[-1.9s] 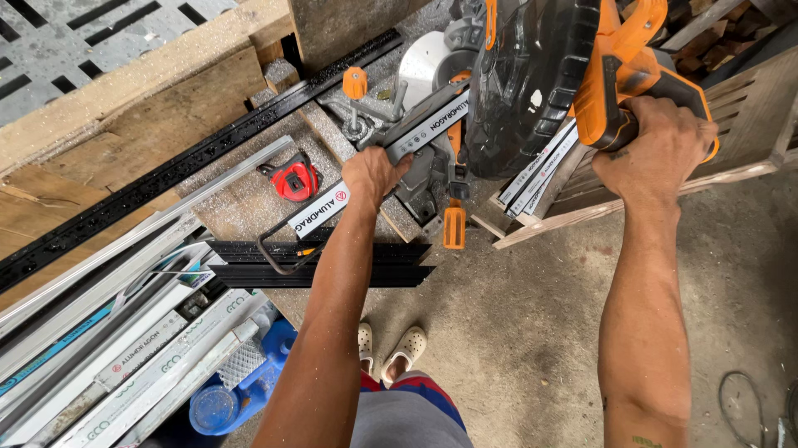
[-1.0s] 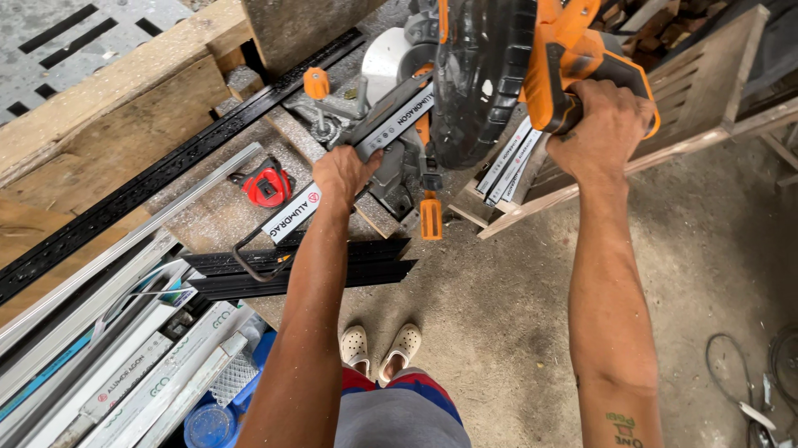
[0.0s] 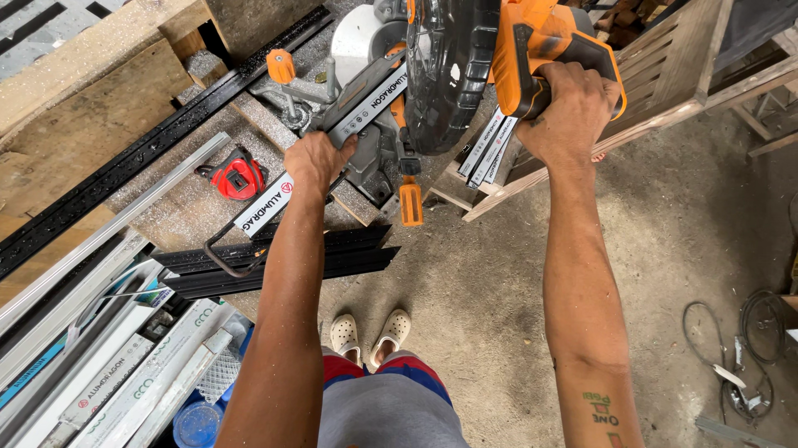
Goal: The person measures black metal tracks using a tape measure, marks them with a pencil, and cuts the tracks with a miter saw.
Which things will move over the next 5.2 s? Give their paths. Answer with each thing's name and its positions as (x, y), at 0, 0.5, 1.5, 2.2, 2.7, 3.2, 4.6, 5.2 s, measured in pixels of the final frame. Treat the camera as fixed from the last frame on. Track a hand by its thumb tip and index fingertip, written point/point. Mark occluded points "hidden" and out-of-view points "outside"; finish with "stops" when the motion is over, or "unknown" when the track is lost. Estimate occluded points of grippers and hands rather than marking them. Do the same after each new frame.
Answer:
black metal track with white label: (327, 147) (330, 146) (335, 144) (332, 146) (333, 146) (334, 146) (343, 239) (397, 277)
orange and gray miter saw head: (486, 52) (491, 48) (515, 2) (506, 10) (506, 19) (498, 26) outside outside
left hand: (360, 139)/(321, 162) (360, 136)/(324, 161) (362, 136)/(331, 160) (362, 134)/(331, 157) (364, 137)/(331, 157) (363, 136)/(332, 160) (330, 305)/(334, 292) (402, 315)/(413, 307)
right hand: (526, 109)/(537, 84) (530, 119)/(539, 91) (602, 55)/(599, 20) (584, 73)/(580, 45) (575, 92)/(575, 60) (561, 102)/(561, 76) outside (569, 36)/(581, 20)

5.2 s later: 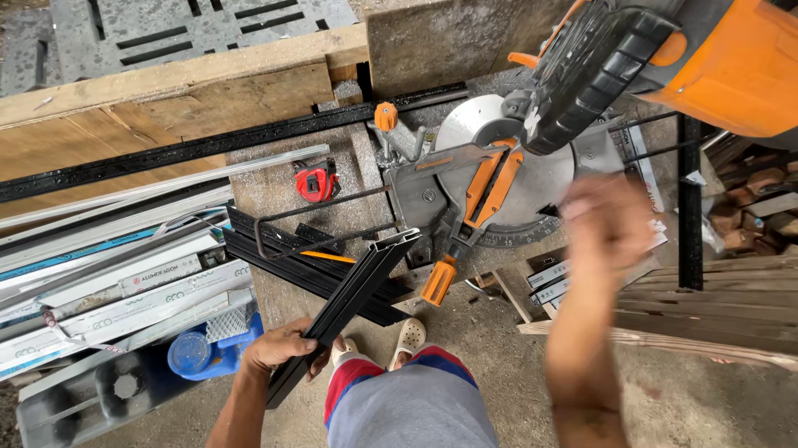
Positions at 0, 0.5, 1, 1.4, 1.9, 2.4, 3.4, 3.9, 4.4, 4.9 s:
black metal track with white label: (339, 314) (328, 326) (334, 307) (332, 306) (319, 315) (300, 323) (274, 343) (221, 317) (209, 217) (303, 243)
red tape measure: (315, 184) (315, 184) (315, 184) (315, 184) (315, 184) (315, 184) (315, 184) (323, 177) (311, 164) (364, 279)
left hand: (312, 344)/(339, 348) (312, 360)/(332, 357) (340, 318)/(344, 316) (339, 314)/(340, 310) (325, 306)/(341, 315) (296, 334)/(309, 349) (262, 381)/(282, 359) (221, 341)/(237, 337) (232, 241)/(239, 237) (320, 285)/(321, 260)
right hand: (587, 198)/(598, 189) (412, 265)/(410, 256) (376, 241)/(379, 237) (381, 240)/(384, 232) (352, 233)/(361, 229) (368, 235)/(377, 222) (332, 249)/(323, 250) (301, 187)/(318, 155) (271, 191)/(295, 134) (362, 296)/(354, 249)

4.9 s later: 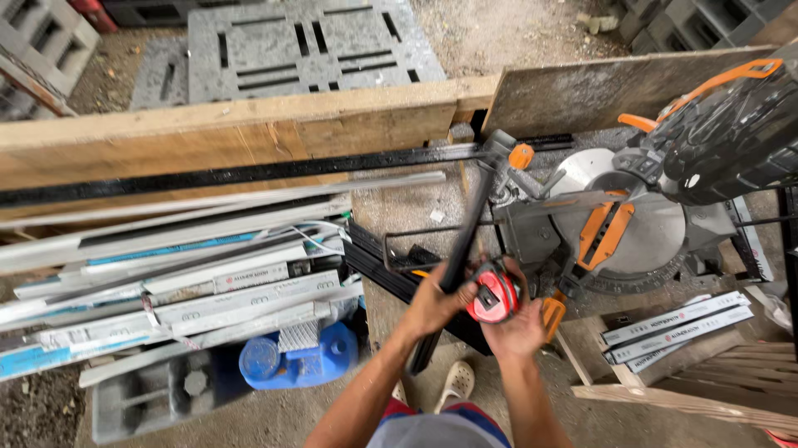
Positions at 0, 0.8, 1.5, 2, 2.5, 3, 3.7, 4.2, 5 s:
black metal track with white label: (461, 251) (559, 307) (670, 376) (680, 386) (631, 310) (611, 310) (573, 294) (447, 235) (545, 235)
red tape measure: (493, 295) outside outside outside outside outside outside (539, 325) (521, 295)
left hand: (481, 290)/(472, 269) (578, 356)/(572, 338) (642, 378)/(680, 398) (659, 376)/(693, 402) (622, 315)/(654, 329) (600, 316)/(631, 321) (575, 299)/(586, 309) (436, 279)/(424, 267) (565, 251)/(531, 227)
right hand: (532, 302)/(510, 261) outside/(580, 417) outside outside outside outside outside (529, 344)/(542, 304) (581, 245)/(591, 229)

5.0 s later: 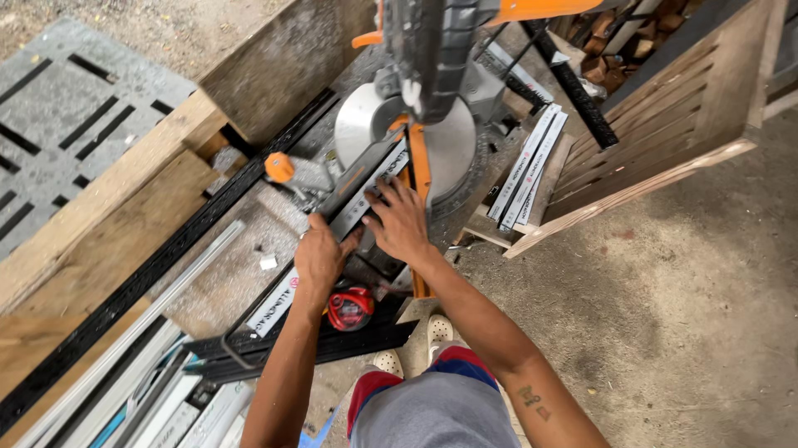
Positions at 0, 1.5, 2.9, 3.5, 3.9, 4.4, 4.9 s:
orange and gray miter saw head: (449, 37) (469, 76) (459, 102) (461, 100) (461, 101) (464, 103) (457, 109)
left hand: (362, 231)/(320, 228) (368, 221)/(334, 231) (374, 221)/(343, 233) stops
right hand: (369, 216)/(368, 195) (569, 121)/(569, 86) (561, 159)/(566, 136) (565, 161)/(568, 139) (564, 164)/(567, 138) (570, 165)/(577, 146) (554, 172)/(560, 150)

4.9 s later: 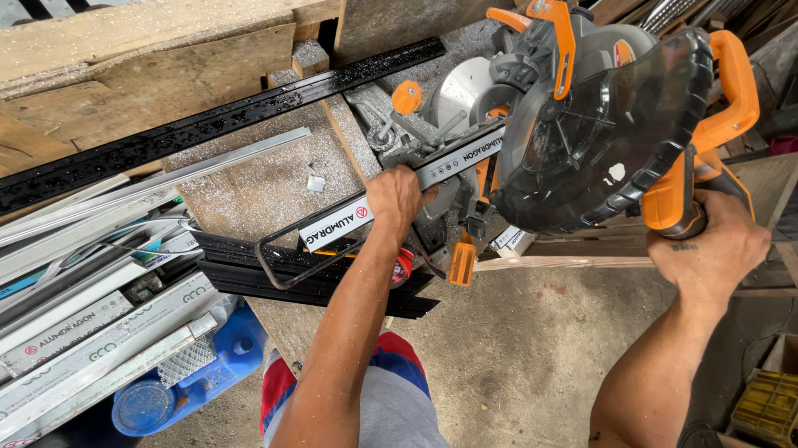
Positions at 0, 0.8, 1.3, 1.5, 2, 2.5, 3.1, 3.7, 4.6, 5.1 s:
orange and gray miter saw head: (617, 134) (610, 145) (606, 143) (606, 143) (602, 144) (597, 145) (591, 143) (630, 120) (630, 120) (624, 123)
right hand: (669, 225)/(690, 211) (660, 238)/(680, 216) (652, 244)/(672, 224) (652, 245)/(671, 227) (644, 248)/(664, 227) (636, 248)/(656, 225) (625, 252)/(650, 228) (704, 218)/(720, 203) (694, 222)/(710, 206) (692, 225)/(703, 208)

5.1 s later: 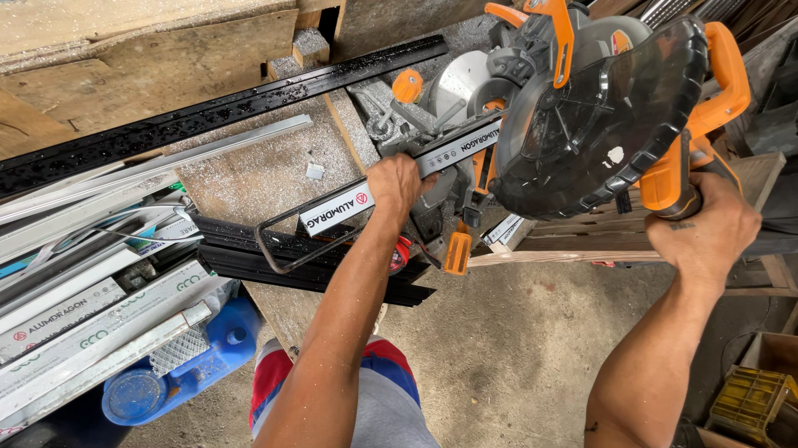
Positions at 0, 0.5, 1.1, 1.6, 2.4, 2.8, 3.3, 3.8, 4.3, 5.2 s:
black metal track with white label: (404, 175) (403, 174) (399, 172) (401, 168) (342, 315) (350, 310) (457, 300) (509, 161) (499, 157) (499, 157)
orange and gray miter saw head: (611, 122) (602, 127) (585, 133) (572, 144) (620, 81) (626, 70) (623, 63) stops
red tape measure: (399, 254) (399, 254) (399, 254) (399, 254) (399, 254) (399, 254) (399, 254) (399, 254) (409, 253) (316, 316)
left hand: (439, 181)/(400, 182) (439, 181)/(399, 182) (437, 179)/(396, 179) (438, 176)/(399, 173) (327, 350)/(345, 349) (341, 327)/(358, 341) (465, 294)/(460, 327) (464, 202)/(459, 173) (416, 284)/(428, 226) (307, 327)/(295, 295)
right hand: (673, 214)/(683, 198) (653, 222)/(668, 199) (625, 228)/(644, 202) (599, 235)/(623, 216) (761, 123)/(797, 88) (779, 107)/outside (547, 259)/(551, 237) (571, 145)/(581, 139) (501, 214)/(502, 207) (373, 250)/(375, 243)

